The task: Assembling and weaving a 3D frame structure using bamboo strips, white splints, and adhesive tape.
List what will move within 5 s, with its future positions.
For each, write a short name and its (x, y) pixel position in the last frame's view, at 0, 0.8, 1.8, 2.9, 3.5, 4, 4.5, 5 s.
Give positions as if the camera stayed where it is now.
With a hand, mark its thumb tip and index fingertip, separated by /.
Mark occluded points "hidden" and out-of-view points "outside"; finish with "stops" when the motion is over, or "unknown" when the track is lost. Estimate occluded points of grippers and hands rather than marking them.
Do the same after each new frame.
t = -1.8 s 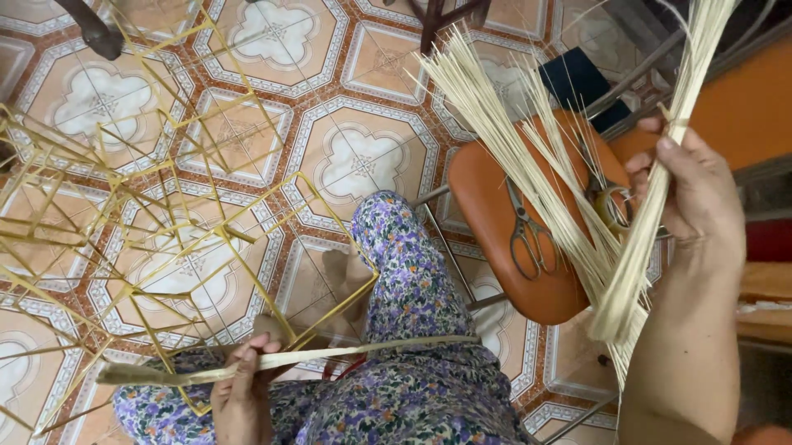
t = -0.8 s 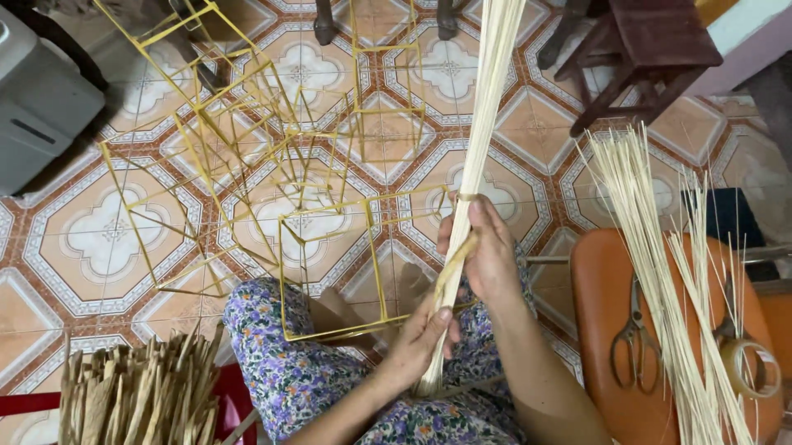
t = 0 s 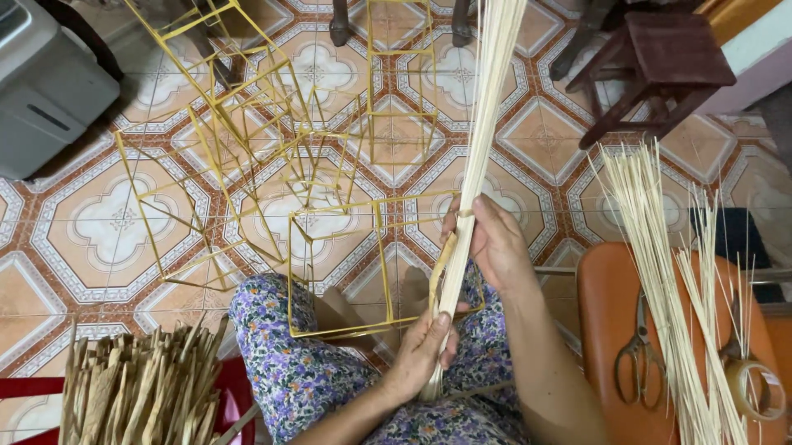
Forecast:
bundle of white splints: (474, 173) (466, 183) (367, 203) (692, 354) (687, 360) (623, 325) stops
flat dried fiber strip: (434, 319) (375, 323) (400, 306) (358, 339) (344, 350) (414, 310) (461, 295) (496, 284)
yellow box frame: (381, 262) (381, 262) (381, 262) (381, 262) (381, 262) (381, 262) (381, 250) (393, 248)
thin white splint: hidden (444, 134) hidden (591, 297) (595, 294) (585, 281) stops
left hand: (443, 316)/(466, 308) (382, 278)/(405, 280) (408, 244)/(423, 254) (362, 285)/(385, 287) (344, 300)/(363, 303) (417, 307)/(426, 296) (294, 330)/(285, 310) (301, 322)/(307, 308)
right hand: (484, 198)/(457, 199) (455, 261)/(438, 267) (457, 325)/(457, 335) (718, 394)/(724, 377) (727, 417)/(738, 397) (433, 326)/(421, 303) (541, 276)/(525, 274) (496, 285)/(486, 285)

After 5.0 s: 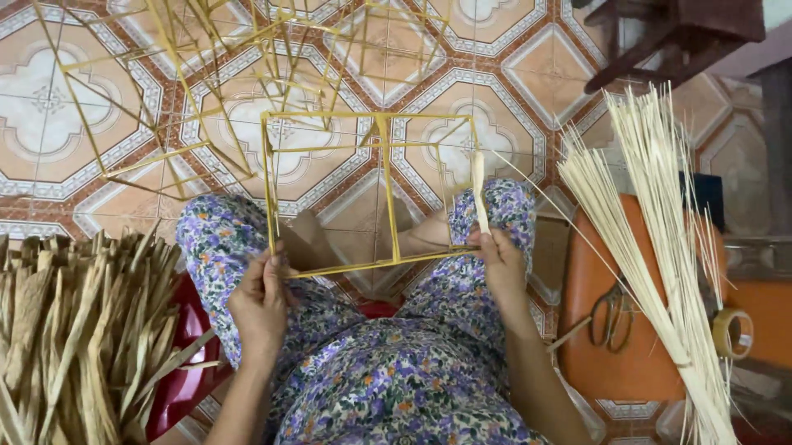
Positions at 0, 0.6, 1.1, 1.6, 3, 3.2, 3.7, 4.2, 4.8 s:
flat dried fiber strip: (485, 235) (417, 308) (371, 277) (358, 276) (352, 116) (346, 120) (338, 136) (336, 127) (332, 126)
thin white splint: (582, 235) (582, 235) (582, 235) (582, 235) (582, 235) (582, 235) (582, 235) (599, 248) (697, 202)
left hand: (276, 261)/(283, 246) (270, 253)/(276, 241) (284, 258)/(286, 240) (285, 252)/(287, 252) (302, 257)/(298, 256) (302, 255)/(303, 248) (309, 258)/(305, 252) (307, 250)/(299, 257) (305, 252)/(305, 252)
right hand: (485, 236)/(474, 235) (439, 310)/(427, 307) (382, 283)/(373, 279) (369, 282)/(359, 286) (408, 142)/(380, 134) (342, 240)/(331, 235) (329, 237)/(327, 237) (600, 250)/(603, 239) (720, 176)/(717, 184)

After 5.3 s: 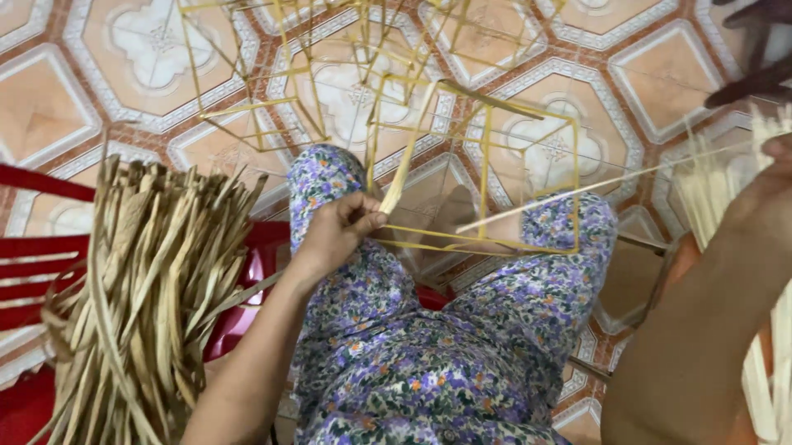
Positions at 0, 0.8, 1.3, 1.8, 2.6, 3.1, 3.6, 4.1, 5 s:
flat dried fiber strip: (431, 93) (420, 104) (406, 137) (416, 111) (438, 188) (443, 305) (439, 137) (465, 117) (461, 110)
thin white splint: (643, 172) (425, 135) (403, 147) (401, 177) (385, 164) (376, 154) (392, 152) (392, 153) (386, 155)
left hand: (380, 219)/(378, 217) (379, 210)/(380, 208) (379, 207)/(380, 203) (377, 210)/(379, 180) (385, 219)/(384, 226) (384, 218)/(381, 222) (390, 217)/(377, 219) stops
right hand: outside/(769, 143) (451, 82)/(449, 82) (419, 106)/(419, 108) (402, 266)/(396, 251) (408, 236)/(403, 230) (423, 270)/(413, 287) (429, 255)/(416, 241) (404, 235)/(406, 214) (441, 248)/(434, 264)

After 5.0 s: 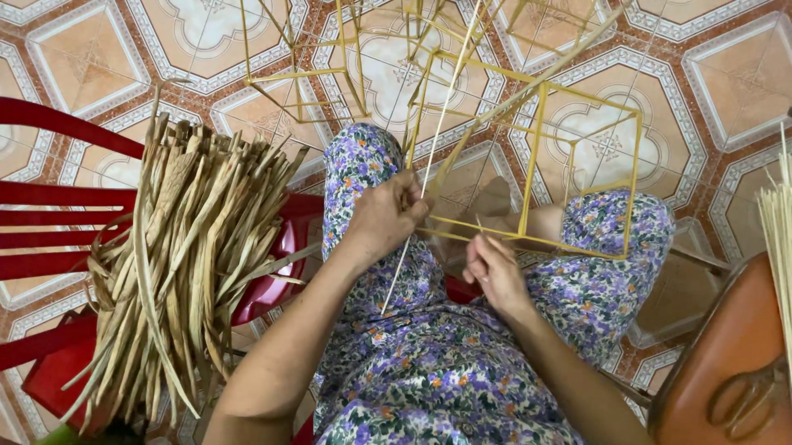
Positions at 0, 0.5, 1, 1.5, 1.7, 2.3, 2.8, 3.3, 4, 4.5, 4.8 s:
flat dried fiber strip: (520, 96) (524, 93) (468, 266) (554, 228) (562, 126) (478, 103) (475, 114) (466, 132) (462, 123) (459, 124) (458, 112)
thin white splint: (437, 138) (435, 135) (435, 134) (428, 153) (446, 142) (458, 129) (469, 126) (463, 128) (454, 137) stops
thin white splint: hidden hidden hidden hidden hidden hidden outside (678, 128) (483, 129) (478, 134) (470, 141)
left hand: (426, 202)/(415, 203) (425, 203)/(415, 205) (432, 199)/(422, 193) (445, 227)/(439, 205) (451, 212)/(439, 222) (447, 205)/(442, 211) (444, 200)/(441, 191) (444, 191)/(443, 190) (441, 183)/(439, 183) (440, 184)/(435, 186) (441, 186)/(435, 179)
right hand: (478, 239)/(468, 255) (437, 237)/(457, 192) (463, 260)/(454, 277) (550, 176)/(495, 175) outside/(735, 139) outside outside outside (513, 64)/(511, 68) (506, 74)/(505, 80) (509, 86)/(506, 80)

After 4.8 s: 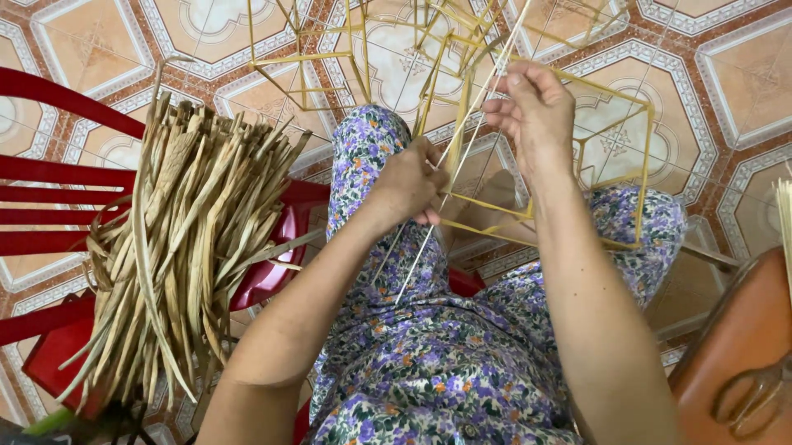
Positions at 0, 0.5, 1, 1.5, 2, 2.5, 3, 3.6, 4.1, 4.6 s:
flat dried fiber strip: (465, 99) (486, 67) (518, 105) (487, 173) (542, 133) (495, 256) (585, 187) (531, 117) (533, 105) (522, 114)
thin white splint: (460, 130) (459, 128) (463, 130) (457, 127) (468, 130) (469, 135) (454, 129) (441, 134) (440, 129) (444, 126)
thin white splint: (476, 130) (480, 149) (472, 133) (460, 135) (467, 140) (477, 141) (466, 135) (464, 120) (460, 120) (473, 116)
left hand: (445, 174)/(439, 167) (438, 178)/(448, 178) (449, 179)/(450, 178) (464, 200)/(448, 191) (460, 191)/(448, 202) (441, 195)/(454, 177) (457, 200)/(463, 188) (461, 194)/(457, 202) stops
right hand: (519, 74)/(516, 67) (445, 206)/(472, 166) (461, 207)/(453, 205) (599, 179)/(559, 173) (459, 209)/(483, 169) (499, 255)/(481, 266) (597, 182)/(553, 181) outside outside outside

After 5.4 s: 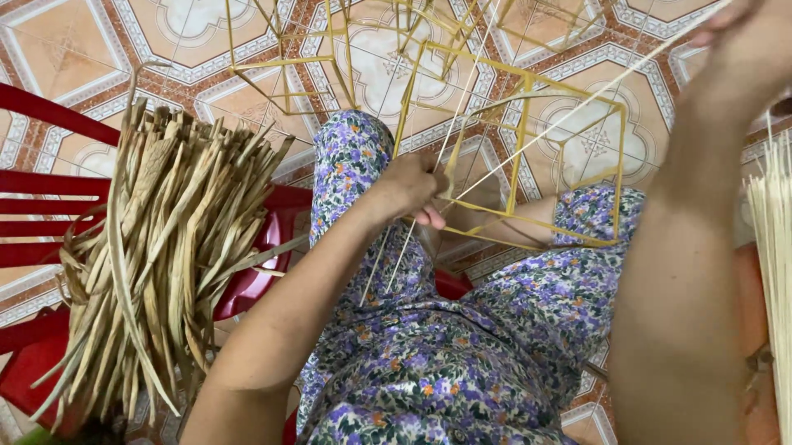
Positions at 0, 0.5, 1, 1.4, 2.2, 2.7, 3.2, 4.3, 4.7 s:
flat dried fiber strip: (495, 104) (478, 110) (489, 99) (509, 100) (482, 240) (536, 144) (469, 230) (509, 130) (517, 121)
thin white splint: (455, 120) (452, 128) (450, 131) (452, 130) (452, 136) (454, 141) (458, 140) (434, 137) (439, 136)
thin white splint: (594, 96) (493, 116) (483, 128) (477, 145) (456, 151) (456, 137) (459, 146) (471, 135) (472, 133)
left hand: (442, 184)/(444, 182) (443, 182)/(445, 179) (441, 182)/(438, 178) (436, 187)/(450, 186) (447, 188)/(449, 187) (461, 189)/(450, 187) (446, 189)/(452, 190) (459, 201)/(452, 212) (461, 196)/(454, 209)
right hand: outside (534, 39)/(535, 43) (552, 60)/(548, 49) (440, 234)/(455, 195) (489, 239)/(478, 253) (490, 233)/(478, 219) (470, 231)/(461, 239) (782, 274)/(784, 264) (778, 330)/(785, 330)

